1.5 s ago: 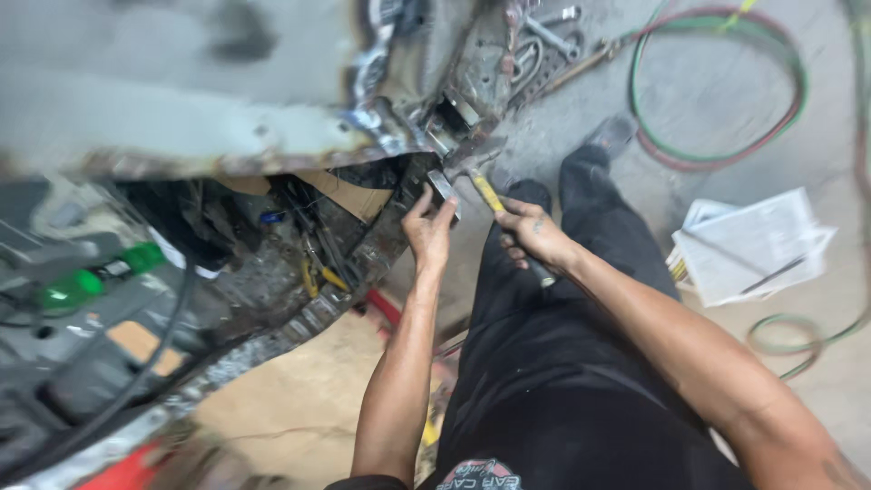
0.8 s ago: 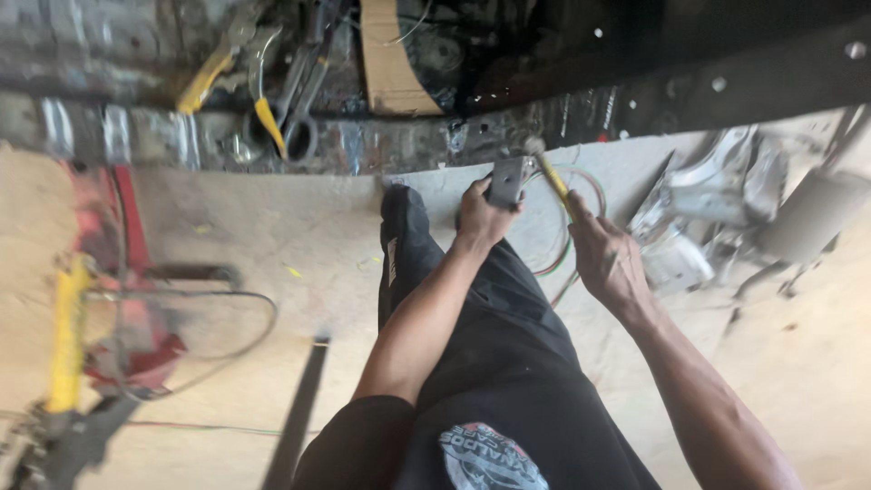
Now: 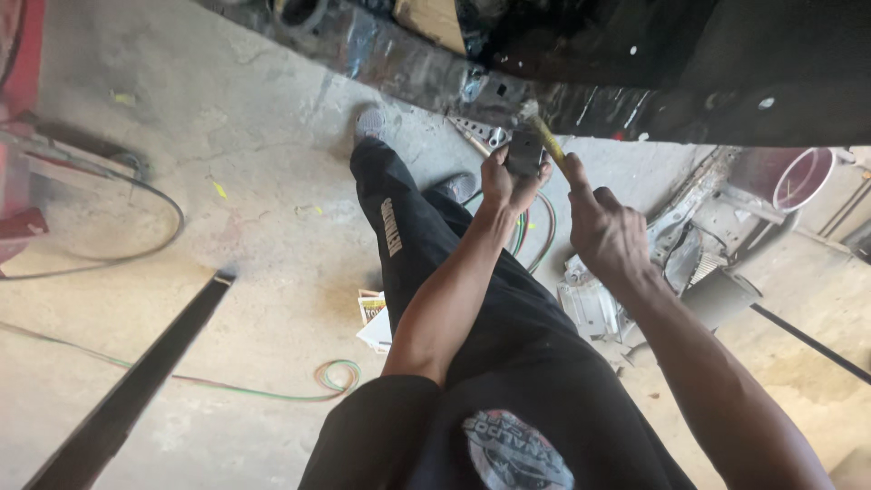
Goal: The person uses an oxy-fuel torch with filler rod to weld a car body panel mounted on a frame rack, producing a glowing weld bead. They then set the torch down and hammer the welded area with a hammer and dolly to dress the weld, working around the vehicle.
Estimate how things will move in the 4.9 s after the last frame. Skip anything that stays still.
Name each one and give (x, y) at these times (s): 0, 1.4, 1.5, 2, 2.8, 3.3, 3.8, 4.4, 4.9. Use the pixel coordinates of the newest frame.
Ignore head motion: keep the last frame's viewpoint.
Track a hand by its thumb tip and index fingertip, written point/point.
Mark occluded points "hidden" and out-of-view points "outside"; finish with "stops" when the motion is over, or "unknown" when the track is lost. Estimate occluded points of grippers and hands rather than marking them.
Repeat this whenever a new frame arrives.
yellow-handled body hammer: (559, 157) (571, 159) (574, 145) (562, 161) (581, 147) (577, 147) (587, 104) (588, 119) (603, 105)
steel dolly block: (525, 151) (529, 150) (530, 147) (517, 150) (525, 150) (550, 150) (558, 146) stops
left hand: (511, 135)/(532, 124) (514, 131)/(537, 118) (512, 133)/(536, 119) (503, 135)/(527, 123) (506, 135)/(530, 121) (532, 134)/(557, 119) (537, 131)/(564, 115) (540, 128)/(564, 113) (550, 132)/(576, 118)
right hand: (574, 198)/(576, 151) (588, 192)/(589, 146) (585, 187)/(587, 142) (574, 201)/(576, 158) (596, 182)/(598, 142) (599, 184)/(597, 137) (610, 165)/(606, 116) (609, 165)/(609, 113) (622, 166)/(619, 105)

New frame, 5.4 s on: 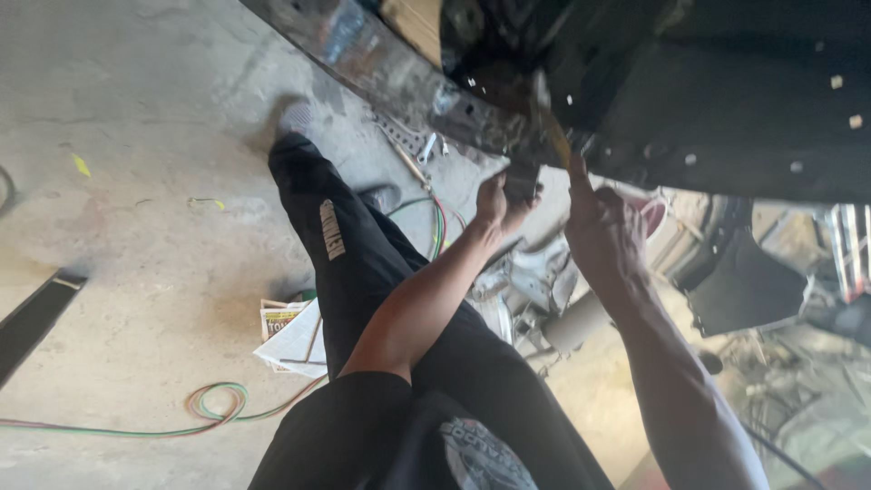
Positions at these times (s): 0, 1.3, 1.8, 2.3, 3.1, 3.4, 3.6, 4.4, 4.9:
yellow-handled body hammer: (563, 147) (607, 148) (609, 151) (601, 143) (468, 278) (437, 268) (427, 265) (168, 11) outside
steel dolly block: (521, 180) (542, 186) (554, 186) (555, 184) (339, 201) (289, 210) (341, 225) outside outside
left hand: (507, 164)/(531, 155) (530, 175)/(556, 164) (538, 179)/(568, 171) (542, 183)/(573, 174) (325, 193)/(345, 189) (292, 193)/(304, 199) (344, 219)/(343, 176) outside outside
right hand: (578, 201)/(575, 162) (625, 197)/(608, 149) (632, 203)/(613, 154) (633, 190)/(612, 151) (467, 302)/(468, 289) (439, 287)/(433, 276) (425, 283)/(423, 272) (140, 55)/(158, 63) outside

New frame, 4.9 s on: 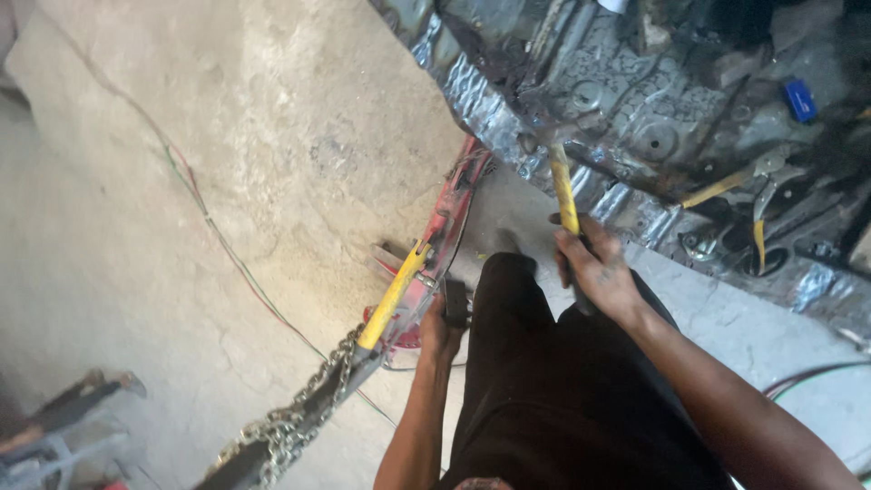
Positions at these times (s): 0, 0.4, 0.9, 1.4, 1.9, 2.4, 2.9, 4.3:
yellow-handled body hammer: (568, 211) (497, 180) (489, 168) (464, 165) (459, 161) (475, 160) (489, 158) (468, 174)
steel dolly block: (456, 302) (437, 135) (456, 118) (453, 106) (456, 100) (456, 104) (462, 105) (464, 114)
left hand: (440, 294)/(455, 288) (425, 128)/(437, 125) (456, 111)/(468, 104) (461, 94)/(469, 85) (460, 87)/(472, 87) (459, 91)/(471, 91) (464, 99)/(474, 95) (469, 105)/(475, 104)
right hand: (561, 234)/(552, 231) (485, 189)/(481, 191) (465, 185)/(465, 185) (452, 179)/(451, 181) (453, 172)/(459, 179) (455, 170)/(459, 177) (466, 171)/(468, 175) (465, 182)/(463, 195)

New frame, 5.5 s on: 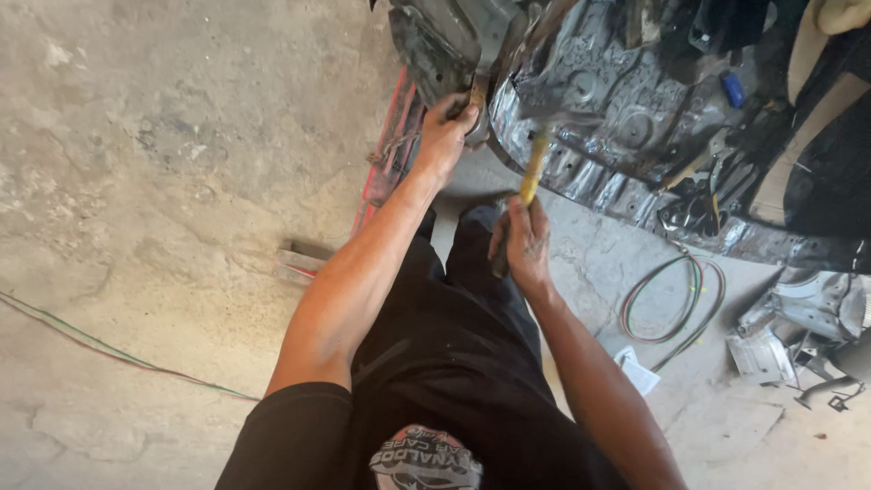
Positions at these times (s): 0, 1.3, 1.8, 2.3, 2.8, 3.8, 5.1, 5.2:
yellow-handled body hammer: (528, 186) (543, 180) (500, 191) (534, 178) (524, 178) (543, 189) (528, 207) (534, 202)
steel dolly block: (471, 110) (477, 115) (476, 115) (477, 108) (475, 113) (482, 136) (489, 154) (492, 157)
left hand: (479, 102)/(484, 101) (482, 111)/(483, 104) (482, 108)/(486, 103) (479, 97)/(487, 92) (480, 110)/(483, 108) (484, 121)/(490, 116) (491, 135)/(497, 136) (493, 139)/(498, 137)
right hand: (505, 195)/(497, 207) (511, 196)/(503, 203) (506, 197)/(501, 207) (509, 188)/(503, 199) (502, 193)/(497, 203) (516, 201)/(510, 211) (521, 218)/(516, 229) (521, 217)/(518, 227)

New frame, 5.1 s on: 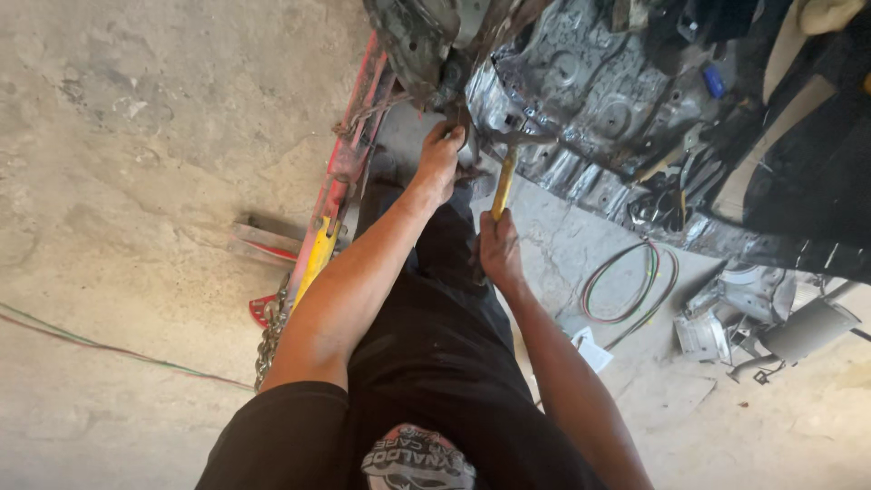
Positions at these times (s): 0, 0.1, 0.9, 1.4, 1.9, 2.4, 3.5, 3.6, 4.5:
yellow-handled body hammer: (501, 197) (507, 192) (486, 178) (511, 156) (490, 155) (513, 150) (494, 135) (481, 148) (469, 242)
steel dolly block: (463, 139) (466, 142) (456, 117) (454, 110) (441, 108) (429, 81) (441, 73) (449, 73) (484, 188)
left hand: (466, 119)/(471, 120) (468, 123)/(473, 121) (461, 89)/(470, 83) (469, 88)/(480, 73) (449, 87)/(457, 77) (449, 69)/(457, 50) (449, 60)/(457, 49) (459, 58)/(465, 46) (460, 205)/(467, 188)
right hand: (493, 209)/(487, 219) (493, 208)/(490, 218) (480, 187)/(476, 194) (490, 167)/(484, 180) (476, 170)/(469, 180) (492, 151)/(487, 141) (475, 146)/(465, 146) (475, 156)/(467, 163) (497, 213)/(494, 181)

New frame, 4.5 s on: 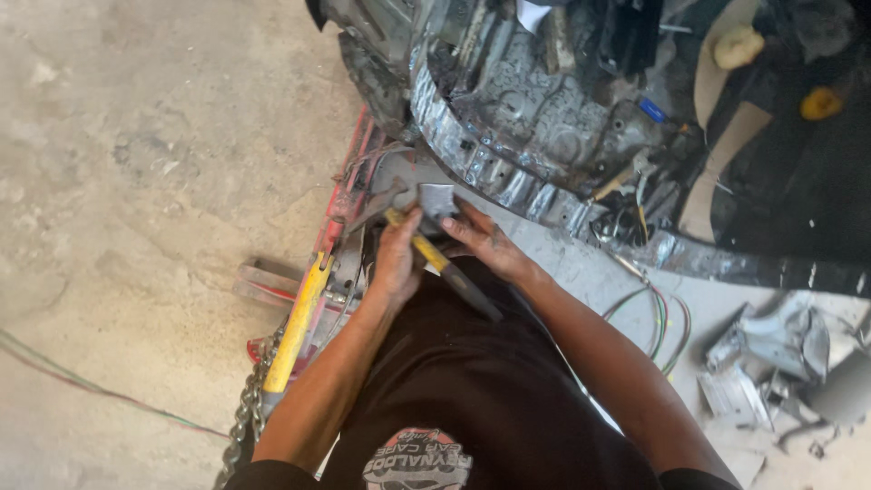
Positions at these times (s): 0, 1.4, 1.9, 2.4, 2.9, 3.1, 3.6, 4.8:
yellow-handled body hammer: (427, 252) (393, 166) (380, 146) (400, 148) (405, 143) (411, 152) (402, 165) (396, 155)
steel dolly block: (437, 200) (458, 130) (448, 133) (445, 129) (440, 130) (444, 130) (441, 136) (438, 132)
left hand: (415, 215)/(425, 203) (389, 160)/(400, 149) (373, 142)/(385, 130) (388, 135)/(401, 125) (405, 153)/(419, 144) (408, 149)/(421, 139) (399, 161)/(412, 165) (399, 154)/(412, 147)
right hand: (448, 220)/(449, 197) (454, 133)/(458, 115) (446, 134)/(451, 110) (447, 120)/(448, 106) (443, 120)/(443, 113) (445, 122)/(448, 114) (435, 135)/(437, 126) (440, 125)/(439, 116)

